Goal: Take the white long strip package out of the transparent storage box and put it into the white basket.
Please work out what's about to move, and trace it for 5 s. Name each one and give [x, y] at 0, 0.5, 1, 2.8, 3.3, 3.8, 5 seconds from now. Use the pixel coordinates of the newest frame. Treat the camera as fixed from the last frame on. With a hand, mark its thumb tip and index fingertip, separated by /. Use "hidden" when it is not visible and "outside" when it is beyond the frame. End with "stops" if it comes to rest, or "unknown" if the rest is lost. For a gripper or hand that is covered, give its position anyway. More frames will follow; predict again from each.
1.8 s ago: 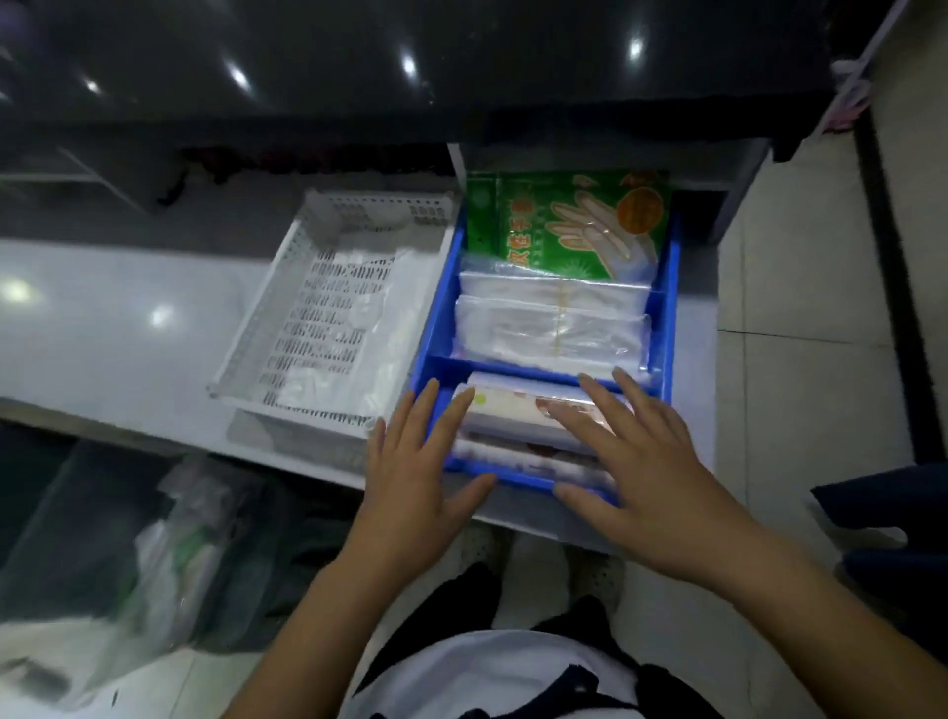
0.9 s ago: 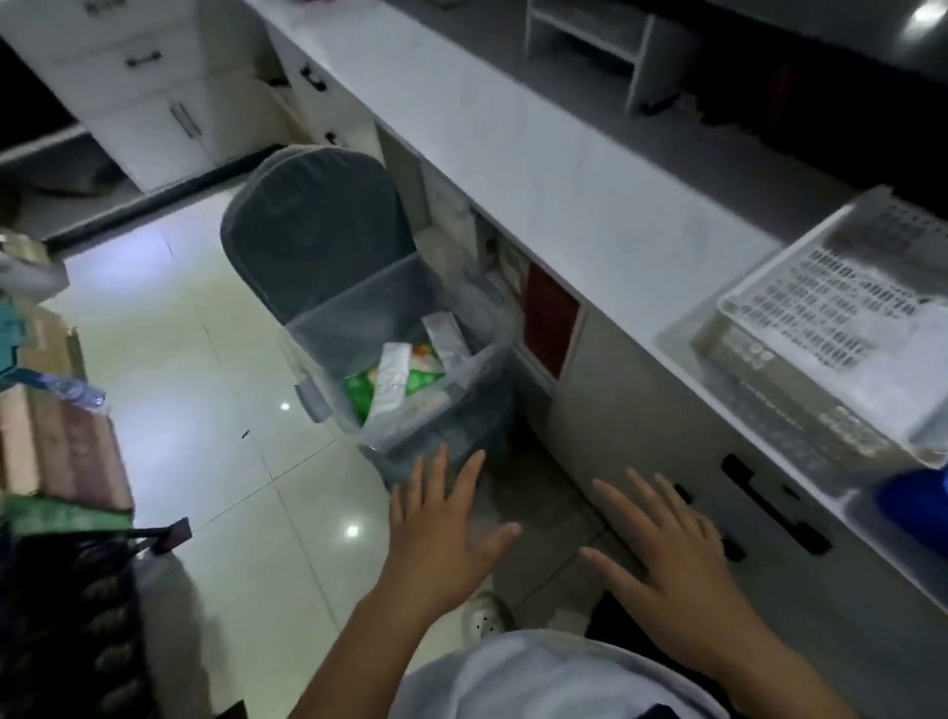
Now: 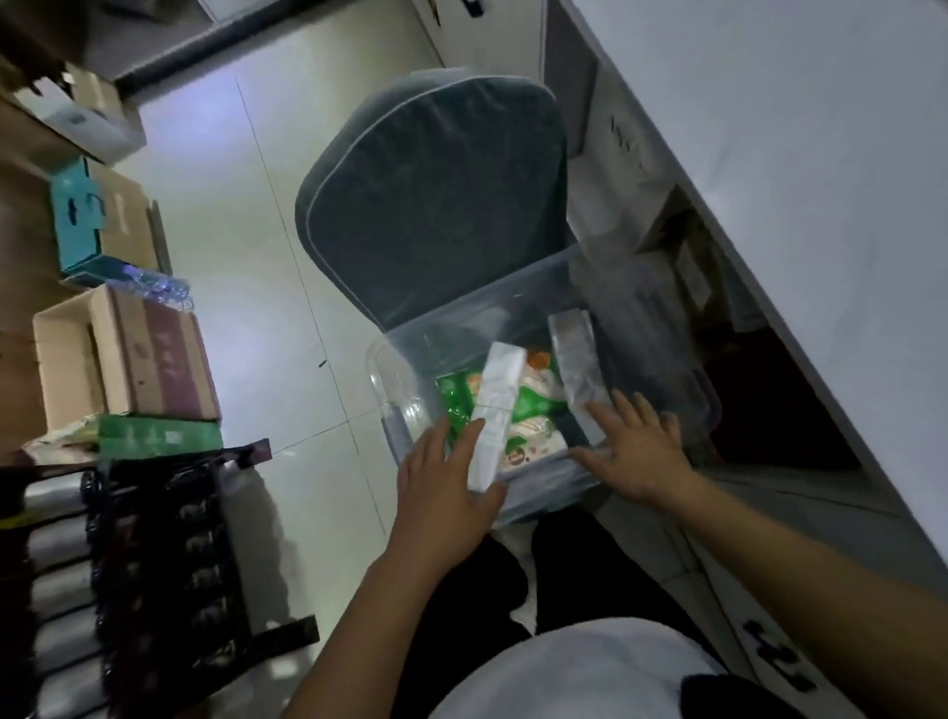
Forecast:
white banded bundle of plastic bags: [496, 411] [493, 407] [500, 407] [648, 481] [648, 483] [673, 534] outside
white banded bundle of plastic bags: [579, 372] [579, 372] [579, 372] [587, 370] [553, 367] [551, 379] outside
left hand: [504, 481]/[476, 416] [497, 420]/[482, 389] [487, 410]/[491, 389] [578, 374]/[574, 367] [538, 369]/[533, 358] [543, 368]/[540, 350] outside
right hand: [573, 448]/[587, 400] [563, 443]/[575, 426] [569, 453]/[577, 426] [659, 489]/[662, 462] [655, 491]/[655, 468] [677, 551]/[696, 524] unknown

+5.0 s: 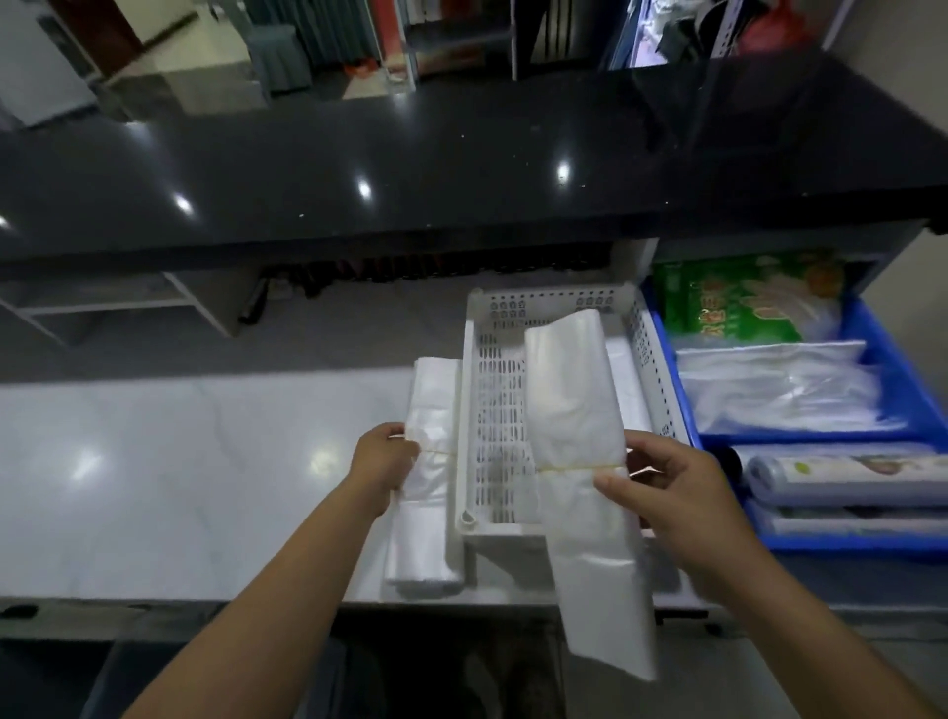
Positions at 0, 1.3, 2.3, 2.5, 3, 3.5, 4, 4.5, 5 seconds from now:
white banded bundle of plastic bags: [584, 477] [504, 413] [501, 425] [482, 395] [482, 395] [482, 395] [482, 395] [482, 395] hidden
white banded bundle of plastic bags: [430, 467] [407, 468] [407, 468] [407, 468] [424, 464] [364, 424] [456, 412] [520, 391] [498, 410]
left hand: [413, 453]/[418, 435] [463, 414]/[472, 381] [448, 398]/[437, 372] [394, 406]/[387, 393] [430, 447]/[426, 444] [371, 415]/[376, 368] [456, 385]/[465, 342] [466, 415]/[472, 401] [470, 440]/[472, 404]
right hand: [595, 478]/[590, 442] [513, 423]/[533, 378] [483, 402]/[493, 363] [455, 449]/[475, 394] [453, 489]/[460, 423] [455, 464]/[474, 396] [499, 422]/[512, 358] [548, 394]/[559, 347] [510, 424]/[525, 352]

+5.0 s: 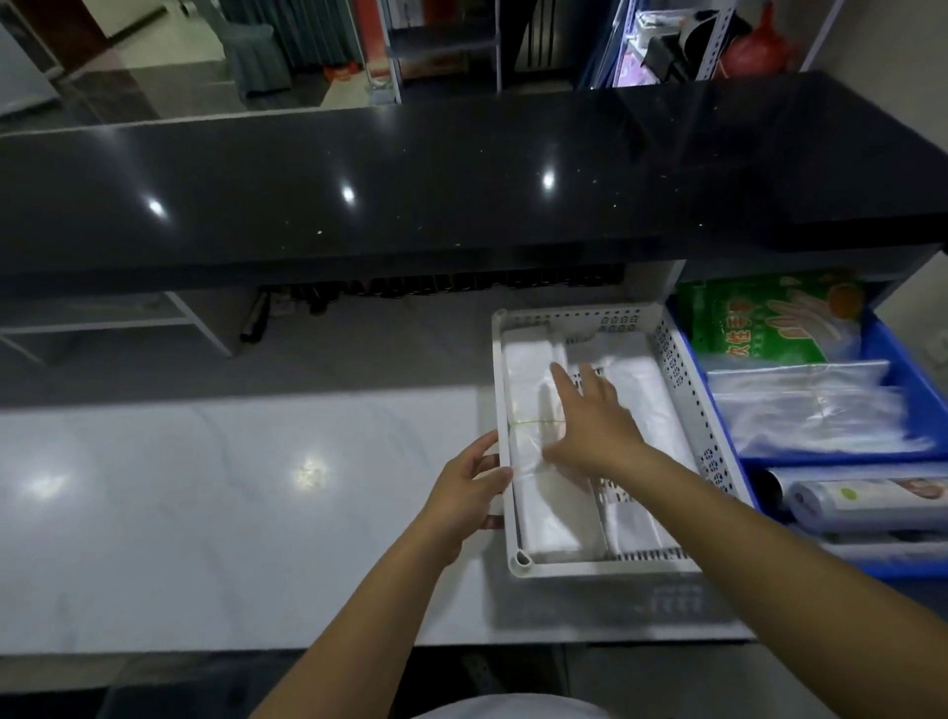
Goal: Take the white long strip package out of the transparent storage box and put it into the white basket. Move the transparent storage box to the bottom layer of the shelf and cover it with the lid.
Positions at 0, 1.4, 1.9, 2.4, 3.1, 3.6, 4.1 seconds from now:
left hand: [508, 470]/[512, 433] outside outside outside outside outside outside
right hand: [545, 450]/[557, 375] outside outside outside outside outside outside

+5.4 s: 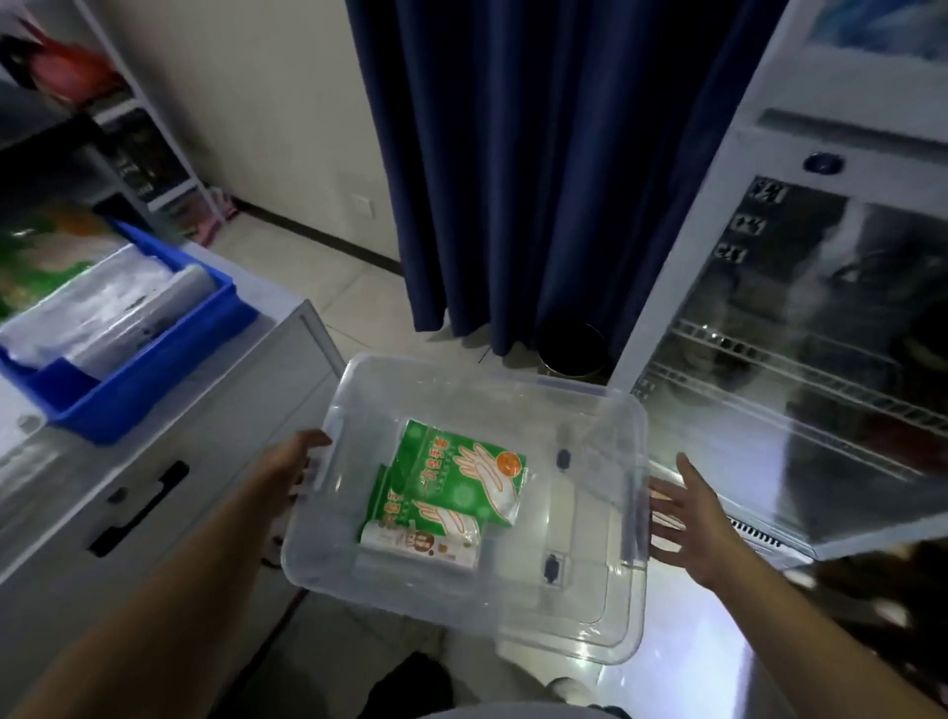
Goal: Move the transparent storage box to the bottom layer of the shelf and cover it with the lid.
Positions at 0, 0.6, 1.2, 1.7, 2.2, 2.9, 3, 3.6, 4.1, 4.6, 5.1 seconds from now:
transparent storage box: [471, 501] [447, 345] [420, 247] [340, 185] [261, 151] [165, 139] [142, 131] [3, 141] outside outside outside
left hand: [332, 443]/[328, 455] [379, 232]/[370, 257] [328, 187]/[326, 205] [260, 152]/[256, 172] [169, 120]/[160, 144] [71, 135]/[73, 162] [47, 135]/[53, 164] outside outside outside outside
right hand: [670, 453]/[633, 484] [625, 377]/[589, 399] [547, 206]/[524, 236] [414, 124]/[411, 150] [326, 88]/[334, 121] [178, 60]/[199, 90] [140, 41]/[169, 77] [15, 68]/[31, 94] outside outside outside

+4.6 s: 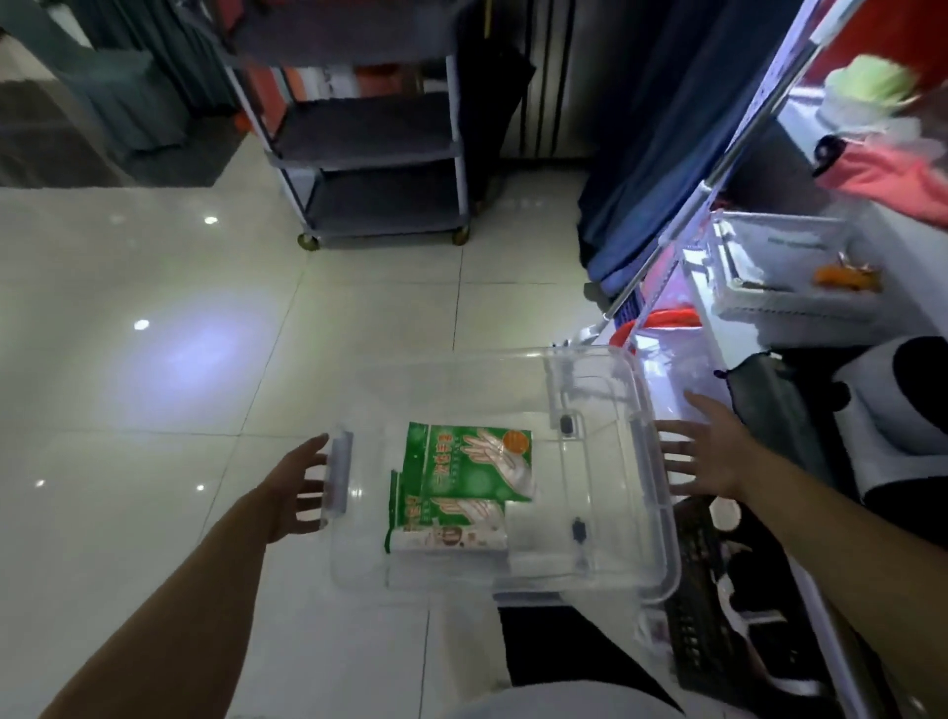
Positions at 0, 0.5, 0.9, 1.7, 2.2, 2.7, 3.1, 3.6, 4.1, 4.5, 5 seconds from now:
transparent storage box: [501, 474] [547, 351] [554, 348] [535, 448] stops
transparent box lid: hidden hidden hidden [677, 400] [677, 400] [677, 400] [684, 403] [634, 390] [577, 364] [548, 428] [530, 458]
left hand: [331, 446]/[339, 473] [452, 273]/[447, 296] [524, 266]/[517, 275] [556, 372]/[545, 382] [580, 384]/[569, 384] [635, 398]/[662, 388] [637, 389]/[657, 389] [602, 384]/[627, 394] [604, 333]/[619, 332] [606, 377]/[623, 377] [555, 436]/[578, 436]
right hand: [675, 397]/[644, 437] [692, 351]/[664, 368] [669, 423]/[626, 422] [572, 525]/[552, 520] [578, 508]/[590, 536] [550, 497]/[573, 516] [552, 498]/[579, 514] [555, 484]/[582, 494] [582, 454]/[618, 488] [568, 499]/[589, 523] [537, 479]/[561, 496]

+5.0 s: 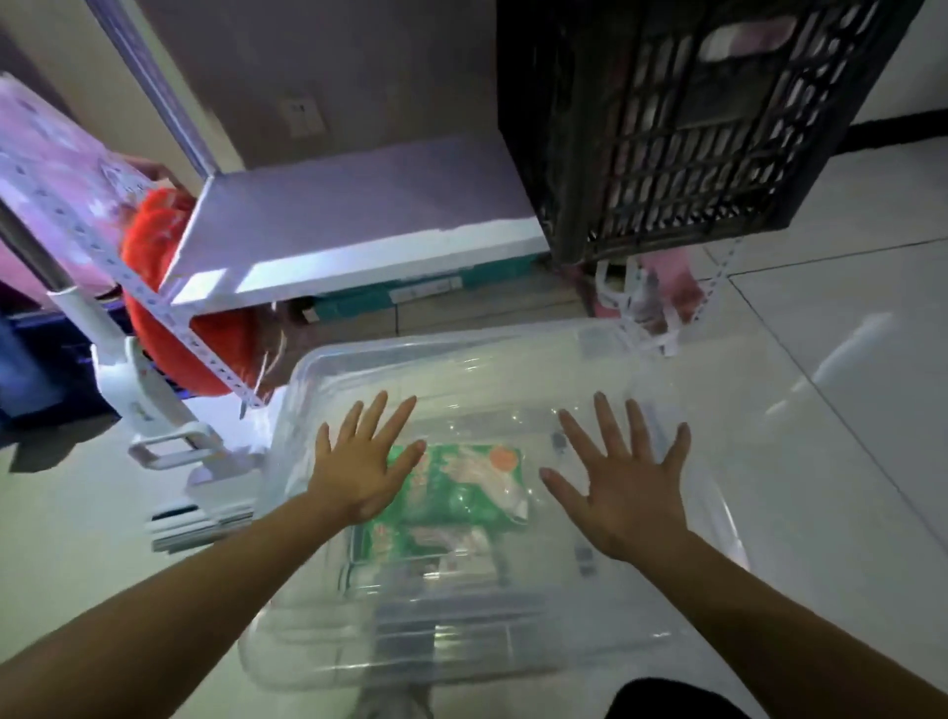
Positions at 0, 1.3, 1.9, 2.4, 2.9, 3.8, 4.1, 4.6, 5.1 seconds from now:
transparent storage box: [496, 511] [496, 511] [496, 511] [496, 511] [496, 511] [496, 511] [496, 511] [496, 511] [454, 480]
transparent box lid: [481, 504] [456, 481] [459, 473] [462, 468] [476, 466] [447, 468] [448, 467] [453, 469] [452, 460]
left hand: [420, 439]/[412, 393] [294, 416]/[280, 366] [307, 406]/[287, 371] [279, 457]/[270, 456] [288, 459]/[270, 430] [454, 494]/[447, 436] [455, 495]/[446, 437] [354, 503]/[356, 452] [251, 587]/[263, 544]
right hand: [549, 464]/[567, 410] [616, 449]/[636, 419] [380, 462]/[399, 394] [303, 490]/[324, 427] [305, 484]/[328, 422] [632, 390]/[654, 408] [628, 424]/[650, 416] [670, 481]/[689, 457] [668, 544]/[664, 506]

